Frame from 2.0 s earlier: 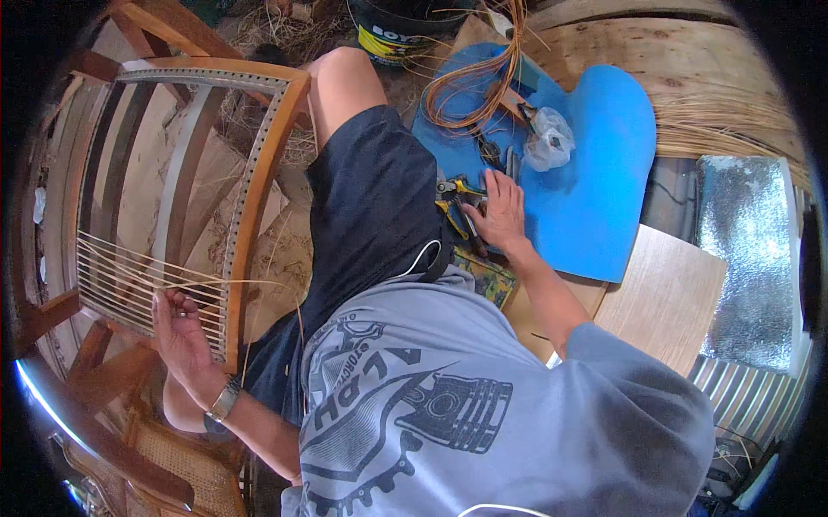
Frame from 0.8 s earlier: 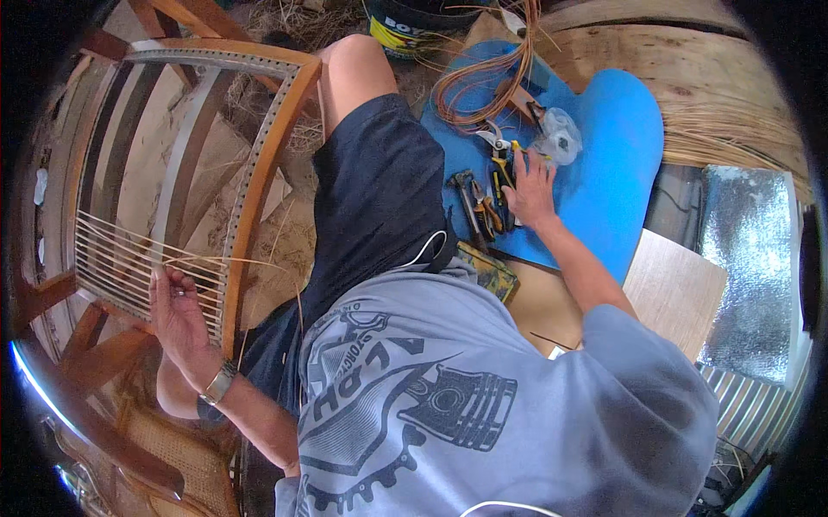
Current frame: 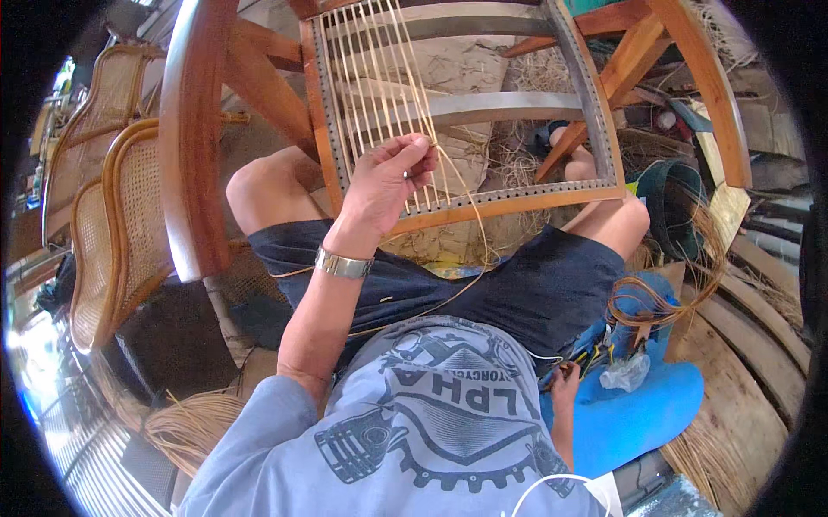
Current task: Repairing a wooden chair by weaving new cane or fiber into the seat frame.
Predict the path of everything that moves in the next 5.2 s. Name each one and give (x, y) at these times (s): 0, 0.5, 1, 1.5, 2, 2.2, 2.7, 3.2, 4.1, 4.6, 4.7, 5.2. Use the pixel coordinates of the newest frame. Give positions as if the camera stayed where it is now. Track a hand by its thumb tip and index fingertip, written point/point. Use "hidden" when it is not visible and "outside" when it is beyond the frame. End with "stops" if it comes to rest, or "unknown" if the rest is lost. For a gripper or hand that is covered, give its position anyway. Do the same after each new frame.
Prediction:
orange and black pliers: (564, 370) (593, 382) (599, 394) (547, 322) (442, 164) (434, 163) (437, 165) (606, 275) (567, 356) (567, 356) (567, 356) hidden
yellow and green handled snips: (596, 352) (596, 352) (596, 352) hidden hidden hidden hidden hidden (602, 343) (611, 362) (627, 355) (537, 270)
long cane strand: (476, 213) (446, 229) (454, 211) (452, 217) (447, 220) (449, 224) (453, 228) (446, 217) (427, 200) (442, 201) (440, 209) (473, 206)
left hand: (419, 141)/(427, 142) (419, 141)/(427, 141) (410, 129)/(417, 121) (397, 148)/(401, 142) (385, 144)/(390, 140) (391, 146)/(394, 143) (399, 147)/(400, 144) (387, 138)/(390, 136) (386, 124)/(392, 118) (391, 132)/(398, 123) (395, 138)/(399, 131) (421, 143)/(422, 140)
right hand: (556, 372)/(563, 363) (601, 371)/(590, 375) (619, 392)/(571, 374) (557, 341)/(553, 307) (465, 193)/(475, 168) (453, 193)/(458, 158) (445, 187)/(456, 164) (592, 292)/(582, 266) (579, 349)/(612, 348) (595, 363)/(621, 350) (605, 360)/(631, 348) (554, 312)/(527, 262)

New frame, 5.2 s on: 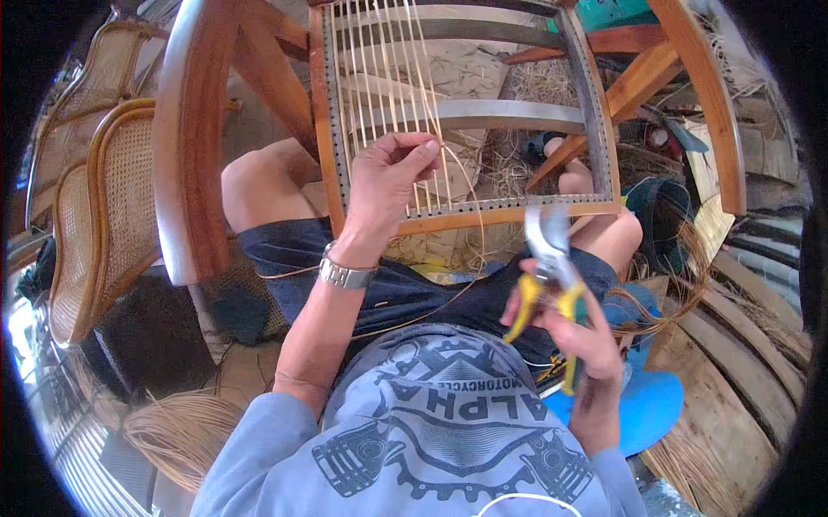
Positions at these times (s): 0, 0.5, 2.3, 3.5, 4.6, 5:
yellow and green handled snips: (550, 284) (483, 223) (584, 339) hidden hidden (588, 348)
long cane strand: (479, 213) (445, 140) (460, 242) (446, 178) (465, 211) (537, 289)
left hand: (432, 144)/(432, 141) (436, 144)/(439, 142) (464, 220)/(449, 227) (434, 194)/(444, 216) (386, 122)/(402, 128) (408, 202)/(446, 212)
right hand: (562, 325)/(532, 273) (471, 228)/(480, 230) (576, 338)/(607, 327) (441, 162)/(431, 166) (498, 242)/(492, 251) (582, 300)/(577, 301)

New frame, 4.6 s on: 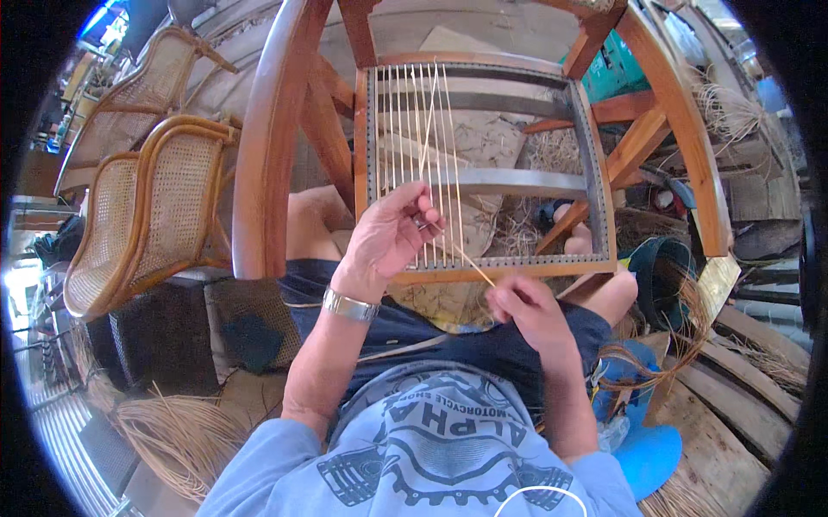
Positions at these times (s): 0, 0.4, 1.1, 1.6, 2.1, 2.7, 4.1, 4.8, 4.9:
long cane strand: (472, 264) (529, 331) (433, 280) (378, 296) (461, 269) (391, 283) (489, 263) (460, 243) (459, 243)
left hand: (413, 184)/(425, 190) (426, 250)/(455, 261) (261, 229)/(255, 213) (318, 299)/(328, 294) (230, 266)/(221, 256) (232, 282)/(230, 278) (388, 289)/(391, 279) (380, 257)/(384, 255) (378, 258)/(382, 257)
right hand: (499, 293)/(494, 301) (572, 344)/(568, 347) (489, 285)/(492, 285) (424, 304)/(429, 302) (597, 294)/(596, 294) (538, 292)/(539, 294) (474, 243)/(475, 245) (464, 231)/(467, 226) (463, 231)/(467, 224)

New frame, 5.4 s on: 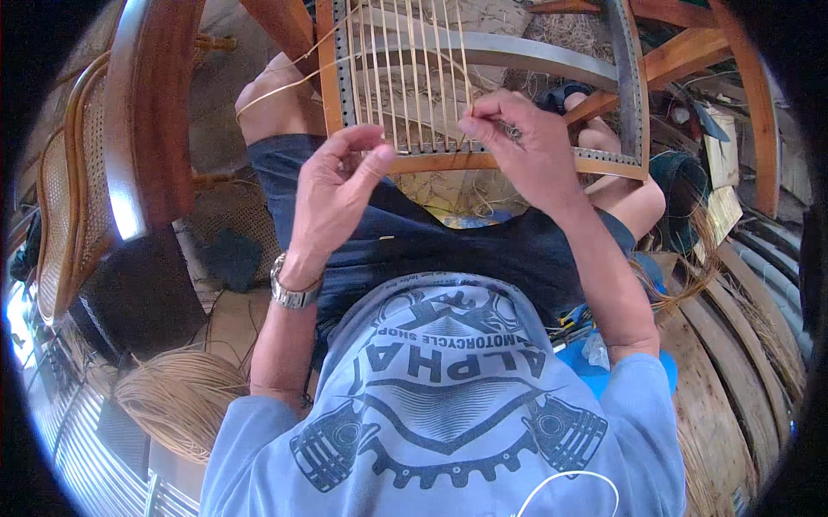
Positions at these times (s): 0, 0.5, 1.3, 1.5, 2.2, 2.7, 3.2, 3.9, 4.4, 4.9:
long cane strand: (414, 52) (390, 118) (370, 157) (361, 156) (375, 148) (373, 170) (328, 143) (312, 143) (397, 211) (396, 198)
left hand: (388, 149)/(383, 135) (456, 165)/(454, 148) (443, 174)/(457, 159) (446, 182)/(457, 162) (452, 176)/(453, 159) (466, 171)/(462, 156) (407, 132)/(425, 135) (367, 121)/(384, 112) (340, 105)/(362, 93) (325, 115)/(348, 109)
right hand: (469, 125)/(474, 114) (472, 165)/(471, 151) (450, 157)/(448, 166) (451, 160)/(446, 170) (454, 160)/(447, 169) (457, 161)/(450, 162) (453, 165)/(450, 176) (444, 138)/(437, 138) (498, 102)/(495, 95) (500, 96)/(496, 91)

